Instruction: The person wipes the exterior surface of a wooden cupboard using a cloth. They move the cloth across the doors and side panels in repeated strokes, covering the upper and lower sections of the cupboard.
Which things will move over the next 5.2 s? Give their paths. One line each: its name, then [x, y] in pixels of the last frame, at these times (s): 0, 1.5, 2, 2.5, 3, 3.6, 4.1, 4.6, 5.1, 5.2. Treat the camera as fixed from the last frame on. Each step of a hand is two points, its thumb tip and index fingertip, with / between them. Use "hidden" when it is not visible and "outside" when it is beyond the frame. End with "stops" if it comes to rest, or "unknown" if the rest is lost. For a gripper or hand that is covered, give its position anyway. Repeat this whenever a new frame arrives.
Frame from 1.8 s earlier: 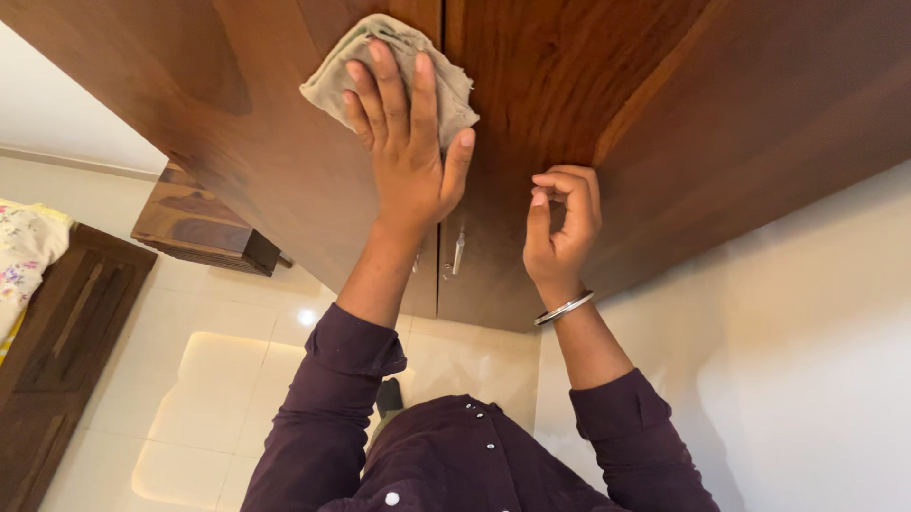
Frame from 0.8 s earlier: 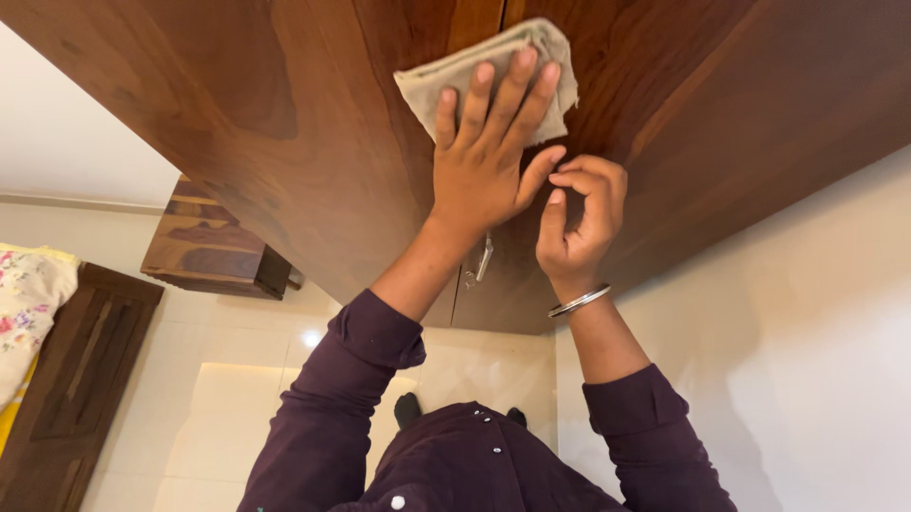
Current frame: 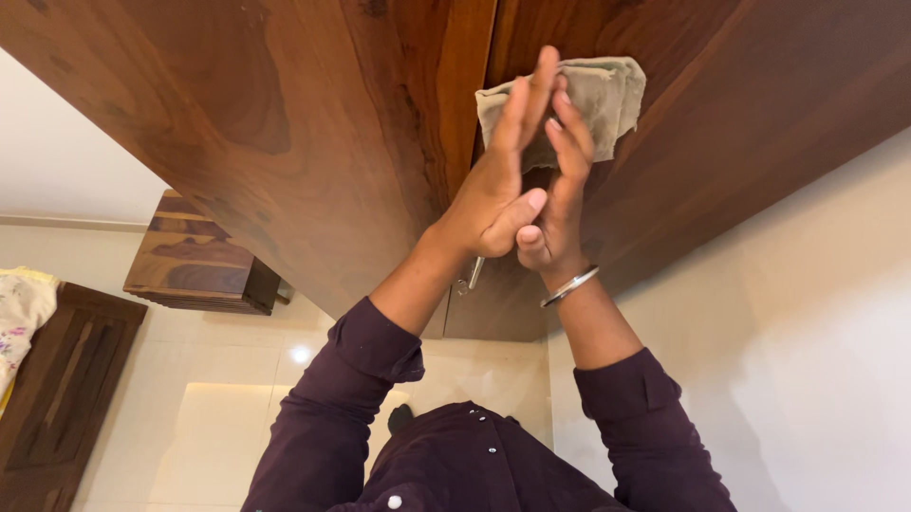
folded beige cloth: [562, 111] [775, 123] [813, 158] [741, 142] [891, 111] [834, 147] [856, 138] [545, 151] [840, 137] [843, 150]
left hand: [541, 195]/[521, 88] [459, 126]/[458, 75] [461, 135]/[445, 83] [461, 140]/[440, 89] [457, 139]/[431, 89] [473, 155]/[436, 116] [475, 162]/[442, 123] [480, 173]/[451, 133] stops
right hand: [529, 228]/[553, 126] [692, 122]/[811, 109] [750, 153]/[862, 137] [701, 150]/[748, 127] [828, 129]/outside [818, 147]/[900, 135] [800, 145]/[889, 145] [503, 176]/[545, 126] [780, 138]/[881, 136] [807, 152]/[894, 154]

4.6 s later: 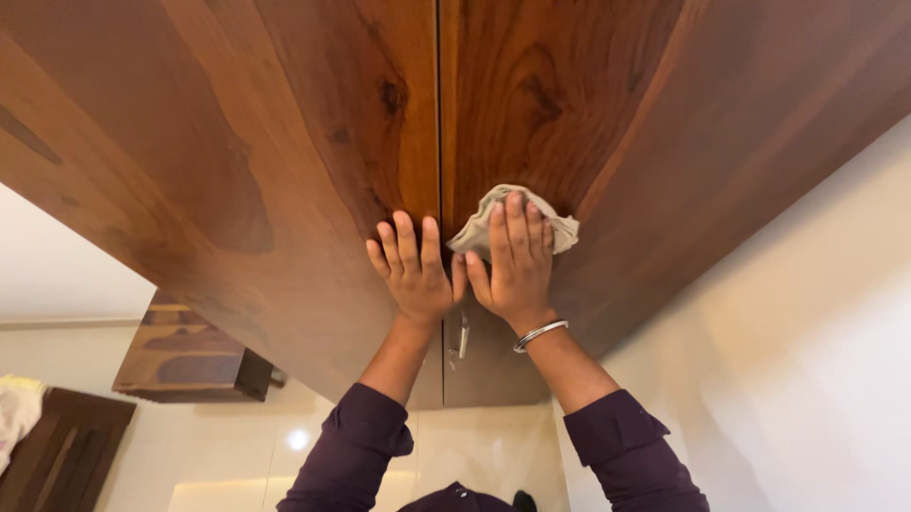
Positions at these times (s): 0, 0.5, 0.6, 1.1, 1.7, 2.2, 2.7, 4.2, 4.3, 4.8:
folded beige cloth: [512, 223] [764, 193] [772, 202] [714, 186] [607, 184] [531, 141] [464, 168] [372, 210] [360, 199] [173, 224]
left hand: [456, 248]/[426, 217] [456, 249]/[432, 219] [456, 249]/[430, 219] [452, 248]/[424, 218] [666, 245]/[649, 166] [601, 170]/[561, 103] [511, 185]/[423, 149] [445, 224]/[341, 187] [448, 210]/[324, 176] [261, 222]/[133, 205]
right hand: [478, 248]/[509, 202] [714, 197]/[799, 189] [741, 206]/[817, 202] [650, 198]/[741, 162] [726, 275]/[688, 167] [739, 201]/[728, 171] [732, 204]/[716, 176] [669, 235]/[699, 183] [575, 263]/[586, 208] [378, 239]/[406, 186]

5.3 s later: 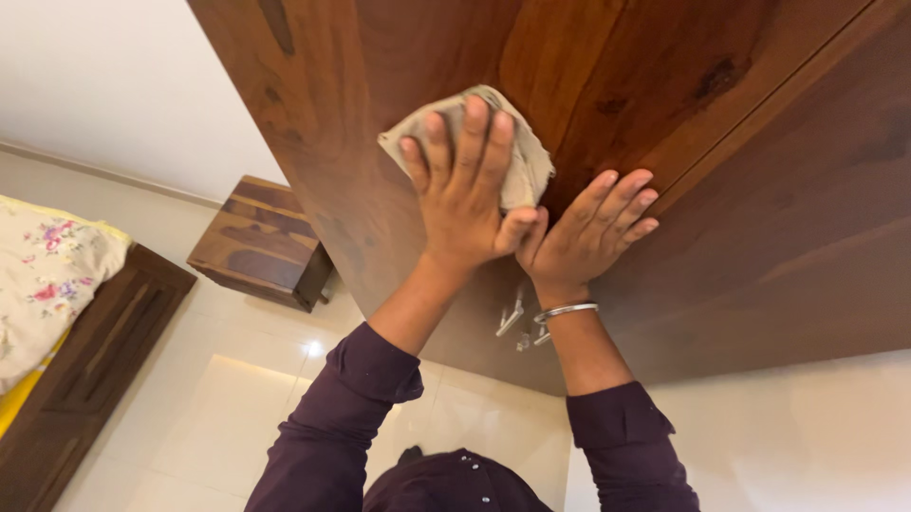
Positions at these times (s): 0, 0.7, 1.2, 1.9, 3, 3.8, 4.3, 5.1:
folded beige cloth: [470, 149] [437, 200] [435, 187] [292, 122] [435, 176] [475, 175] [559, 170] [410, 117]
left hand: [531, 208]/[495, 115] [481, 226]/[430, 172] [482, 211]/[451, 160] [336, 144]/[274, 89] [487, 218]/[458, 156] [539, 219]/[512, 150] [625, 234]/[623, 154] [477, 157]/[429, 76]
right hand: [542, 209]/[615, 177] [530, 207]/[606, 176] [532, 207]/[611, 174] [539, 203]/[625, 177] [535, 208]/[618, 181] [587, 219]/[626, 175] [585, 209]/[636, 177] [581, 224]/[631, 186]

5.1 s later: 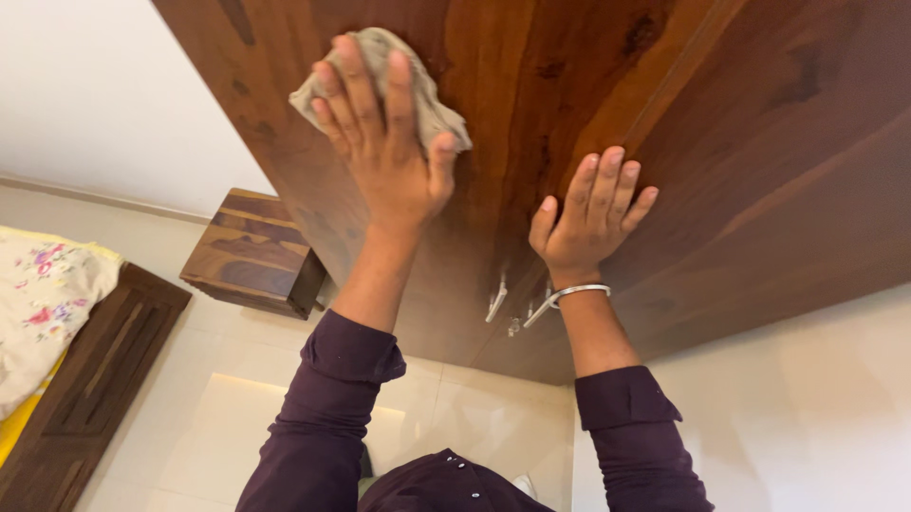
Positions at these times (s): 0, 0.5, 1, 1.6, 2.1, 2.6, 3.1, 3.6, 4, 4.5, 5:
folded beige cloth: [377, 97] [320, 155] [422, 174] [507, 165] [566, 151] [497, 157] [608, 167] [580, 107] [557, 118] [559, 126] [675, 134]
left hand: [445, 131]/[392, 56] [355, 176]/[306, 123] [388, 231]/[388, 132] [403, 183]/[407, 134] [406, 184]/[410, 141] [406, 177]/[407, 136] [406, 178]/[406, 136] [407, 178]/[407, 136] [409, 183]/[401, 138] [465, 152]/[461, 80] [470, 147]/[468, 79]
right hand: [555, 196]/[598, 154] [556, 190]/[601, 150] [414, 222]/[441, 169] [461, 173]/[515, 133] [520, 147]/[609, 122] [452, 174]/[488, 126] [557, 164]/[648, 133] [516, 116]/[599, 69] [498, 133]/[572, 82] [494, 132]/[570, 84] [608, 143]/[715, 103]

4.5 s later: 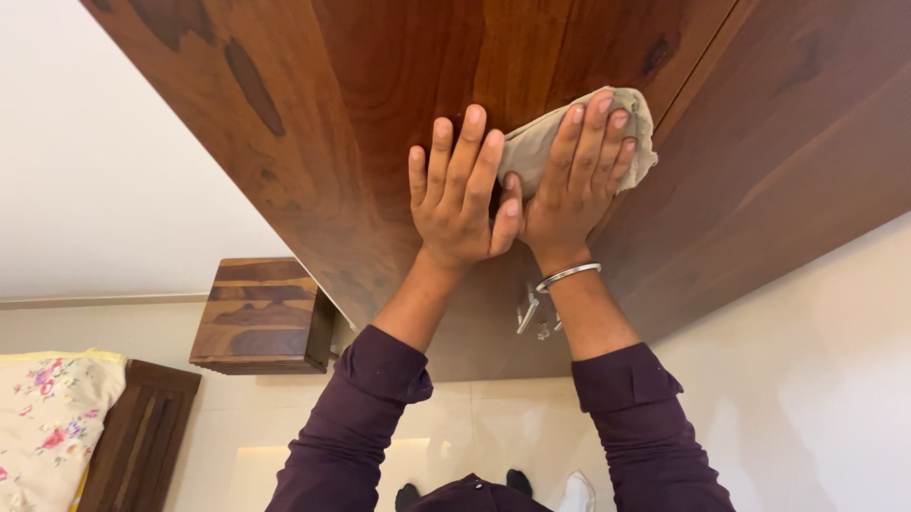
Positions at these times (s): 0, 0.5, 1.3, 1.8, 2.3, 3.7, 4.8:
folded beige cloth: [579, 145] [692, 131] [855, 204] [867, 168] [756, 162] outside outside
left hand: [506, 191]/[491, 127] [508, 185]/[496, 124] [509, 176]/[496, 125] [505, 166]/[488, 123] [710, 214]/[731, 157] [709, 179]/[744, 145] [785, 197]/[791, 154]
right hand: [517, 163]/[582, 106] [626, 151]/[723, 97] [853, 206]/outside [818, 165]/outside [681, 182]/[760, 134] outside outside

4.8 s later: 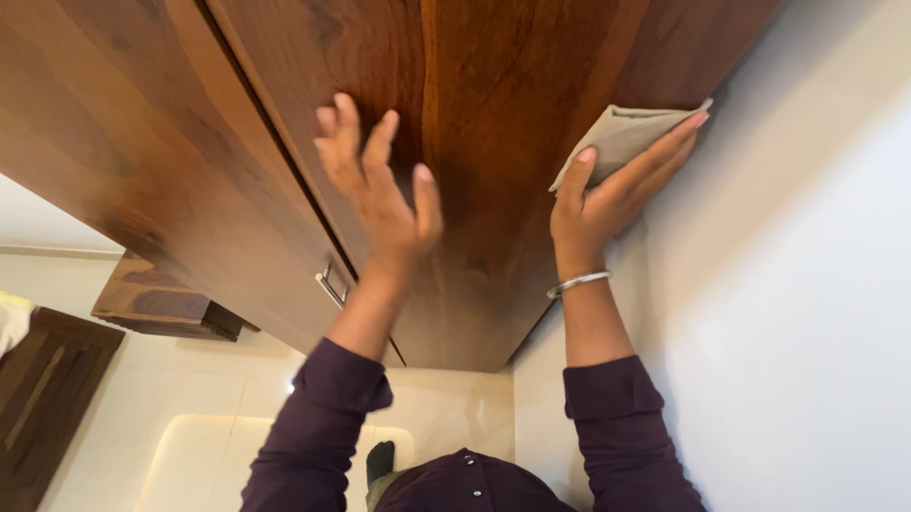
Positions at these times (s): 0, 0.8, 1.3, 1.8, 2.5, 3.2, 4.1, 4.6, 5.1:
folded beige cloth: [629, 142] [469, 137] [378, 159] [512, 174] [418, 149] [542, 175] [340, 161] [284, 244] [328, 292]
left hand: [419, 173]/[392, 125] [516, 165]/[500, 99] [451, 149]/[350, 126] [568, 206]/[576, 152] [496, 163]/[431, 106] [585, 210]/[605, 158] [353, 179]/[371, 141] [242, 230]/[264, 191] [298, 305]/[324, 266]
right hand: [589, 146]/[692, 130] [633, 189]/[690, 148] [644, 163]/[682, 111] [645, 170]/[663, 110] [628, 172]/[655, 116] [619, 171]/[653, 116] [626, 171]/[693, 137] [325, 248]/[323, 218] [349, 288]/[357, 280]

